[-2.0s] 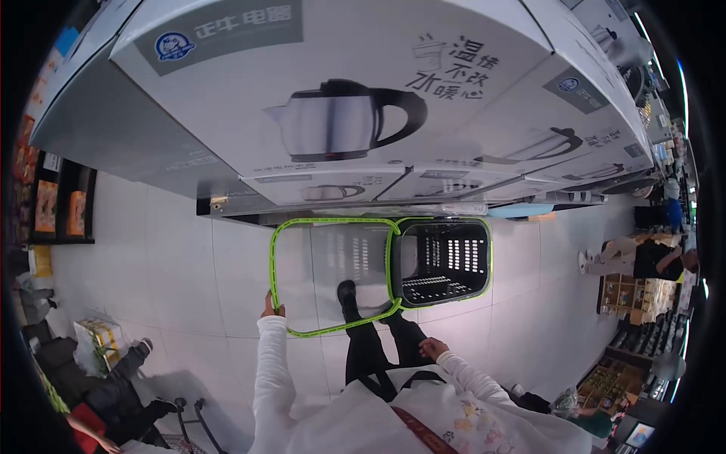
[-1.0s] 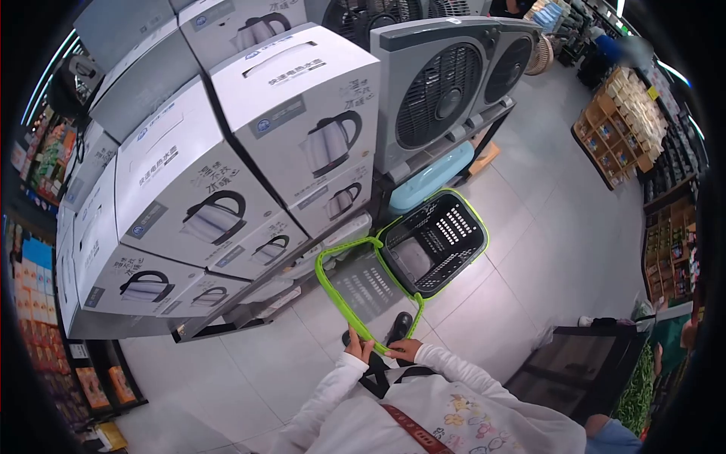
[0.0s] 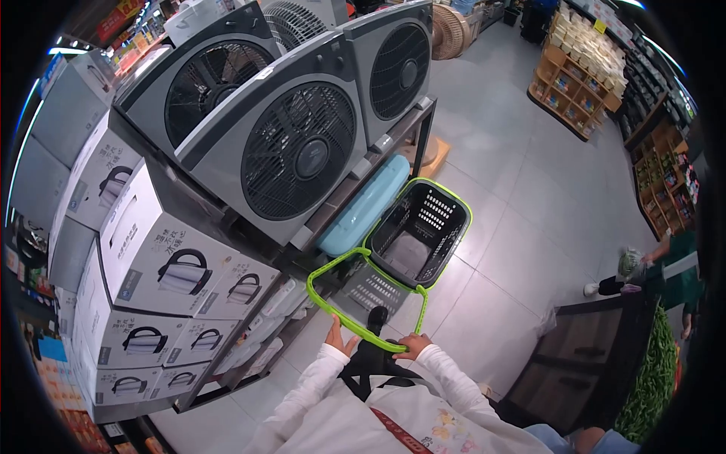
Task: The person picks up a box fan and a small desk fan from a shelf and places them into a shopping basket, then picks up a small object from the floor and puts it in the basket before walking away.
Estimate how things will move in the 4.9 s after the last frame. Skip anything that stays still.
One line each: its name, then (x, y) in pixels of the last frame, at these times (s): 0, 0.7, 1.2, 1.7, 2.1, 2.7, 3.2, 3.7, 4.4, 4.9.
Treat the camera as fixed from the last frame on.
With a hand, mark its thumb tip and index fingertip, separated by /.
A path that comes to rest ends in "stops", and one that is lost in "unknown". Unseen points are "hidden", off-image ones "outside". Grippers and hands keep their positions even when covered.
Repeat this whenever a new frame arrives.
black shopping basket with green handle: (415, 235) (415, 207) (431, 200) (461, 183) (484, 170) (483, 145) (475, 128) (481, 123) (494, 117) (485, 123)
left hand: (357, 341)/(331, 315) (359, 275)/(327, 248) (379, 285)/(348, 259) (409, 258)/(388, 257) (436, 234)/(433, 235) (456, 190)/(446, 189) (455, 168)/(445, 169) (480, 162)/(475, 166) (466, 184)/(458, 186) (443, 210)/(434, 211)
right hand: (394, 359)/(401, 347) (404, 331)/(407, 333) (429, 326)/(433, 329) (475, 296)/(474, 291) (503, 268)/(500, 263) (504, 226)/(501, 220) (496, 191)/(498, 189) (494, 171)/(491, 168) (511, 160)/(507, 160) (501, 155)/(498, 153)

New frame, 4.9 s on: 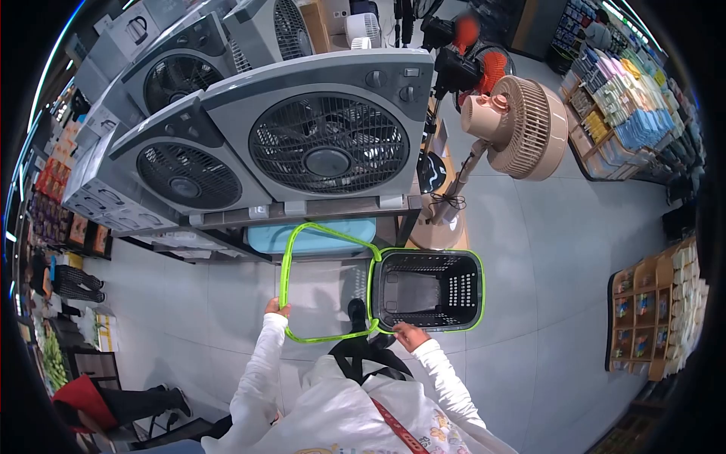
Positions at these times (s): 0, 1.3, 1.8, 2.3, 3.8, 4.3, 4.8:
left hand: (289, 305)/(283, 298) (282, 314)/(273, 306) (294, 318)/(283, 311) (281, 314)/(271, 307) (233, 241)/(214, 236) (313, 92)/(298, 48) (323, 93)/(308, 57)
right hand: (396, 335)/(397, 329) (375, 318)/(374, 312) (426, 318)/(424, 312) (430, 296)/(428, 290) (425, 117)/(432, 85) (415, 113)/(415, 76) (420, 113)/(419, 78)

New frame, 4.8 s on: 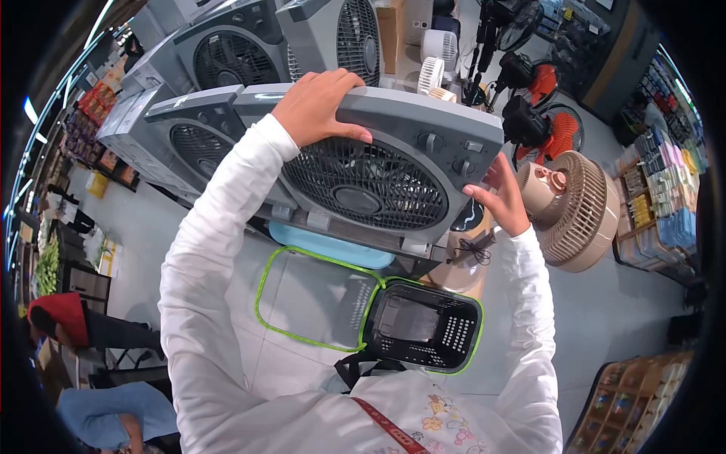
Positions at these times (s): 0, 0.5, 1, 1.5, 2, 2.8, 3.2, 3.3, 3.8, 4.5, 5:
gray square box fan: (365, 170) (363, 182) (341, 267) (335, 281) (332, 288) (334, 280) (338, 278) (339, 274) (345, 271) (396, 358) (427, 351)
left hand: (365, 139)/(359, 88) (343, 195)/(336, 133) (282, 298)/(287, 287) (278, 335)/(282, 333) (276, 332)/(283, 335) (277, 322)/(284, 324) (281, 313)/(286, 308) (286, 306)/(290, 297) (292, 322)/(302, 312) (399, 414)/(415, 390) (442, 373)/(454, 349)
right hand: (468, 191)/(480, 146) (463, 242)/(481, 193) (446, 322)/(449, 294) (462, 184)/(456, 185) (436, 179)/(435, 179) (444, 233)/(437, 224) (447, 263)/(437, 239) (447, 264)/(439, 239) (448, 273)/(449, 255) (474, 368)/(470, 355) (476, 372)/(475, 361)

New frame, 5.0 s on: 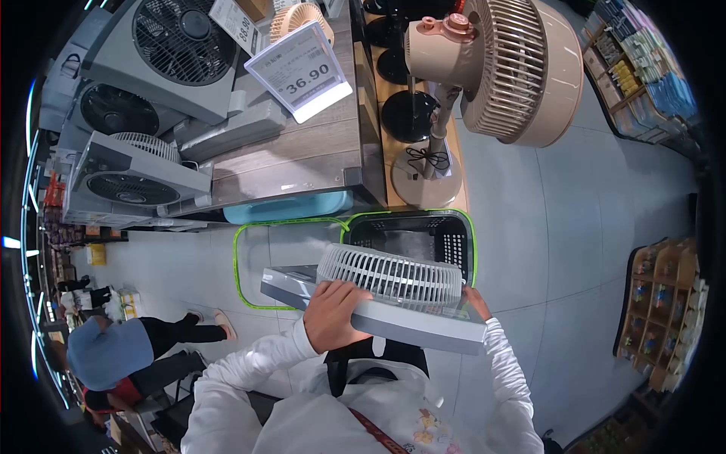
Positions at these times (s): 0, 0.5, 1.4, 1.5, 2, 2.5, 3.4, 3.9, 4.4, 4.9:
gray square box fan: (383, 295) (398, 272) (400, 267) (401, 267) (401, 265) (405, 262) (410, 261) (411, 245) (411, 239) (403, 241)
left hand: (367, 331)/(367, 299) (398, 295)/(395, 276) (401, 284)/(400, 270) (402, 285)/(401, 271) (403, 283)/(403, 271) (408, 283)/(409, 271) (418, 282)/(419, 271) (420, 263)/(421, 249) (393, 264)/(393, 247) (381, 270)/(368, 250)
right hand: (465, 302)/(461, 289) (460, 280)/(454, 271) (442, 267)/(443, 261) (441, 267)/(442, 261) (439, 266)/(438, 263) (439, 262)/(439, 261) (449, 264)/(446, 262) (450, 250)/(449, 249) (423, 257)/(426, 249) (407, 257)/(410, 248)

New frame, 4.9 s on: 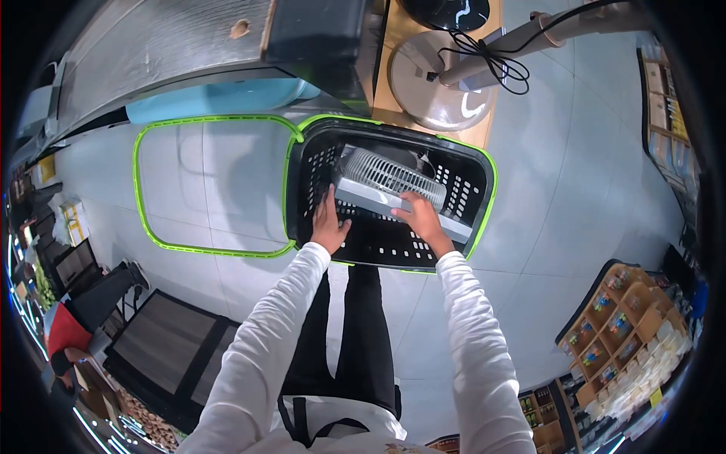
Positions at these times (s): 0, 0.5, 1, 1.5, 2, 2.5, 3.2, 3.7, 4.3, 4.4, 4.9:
left hand: (346, 222)/(330, 186) (351, 212)/(334, 174) (311, 241)/(293, 206) (179, 281)/(144, 234) (90, 158)/(49, 88) (111, 134)/(70, 68) (116, 128)/(79, 63) (138, 140)/(86, 59) unknown
right hand: (396, 212)/(403, 197) (400, 206)/(409, 193) (413, 211)/(418, 194) (372, 276)/(371, 260) unknown

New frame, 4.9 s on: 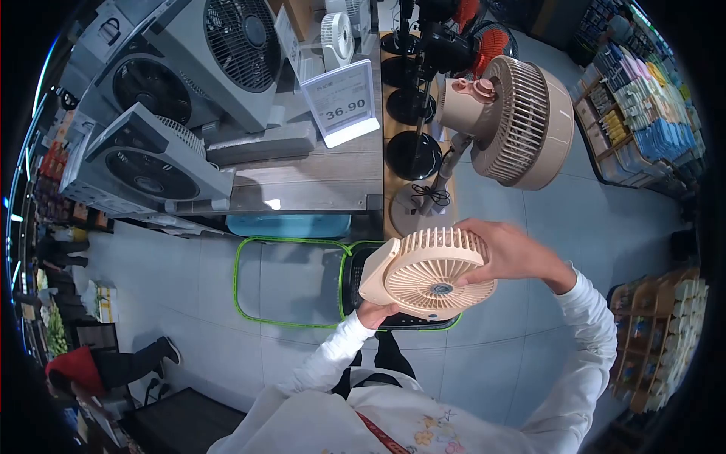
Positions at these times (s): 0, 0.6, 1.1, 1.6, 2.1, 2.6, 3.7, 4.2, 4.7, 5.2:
black shopping basket with green handle: (361, 281) (361, 281) (361, 281) (361, 281) (361, 281) (361, 281) (361, 281) (395, 282) (379, 278) (330, 270)
small peach desk fan: (431, 275) (391, 287) (390, 295) (389, 297) (390, 297) (392, 298) (385, 294) stops
left hand: (400, 301)/(397, 271) (341, 349)/(340, 345) (323, 369)/(315, 372) (319, 370)/(312, 372) (319, 369)/(312, 372) (320, 369)/(312, 372) (238, 298)/(223, 299) (239, 297)/(228, 288) (240, 316)/(230, 307) (251, 337)/(245, 332)
right hand: (463, 282)/(463, 231) (402, 299)/(403, 282) (389, 302)/(389, 288) (391, 299)/(390, 290) (394, 301)/(393, 291) (397, 304)/(397, 293) (360, 354)/(360, 351) (358, 352)/(358, 350) (325, 340)/(325, 336) (257, 325)/(259, 324)

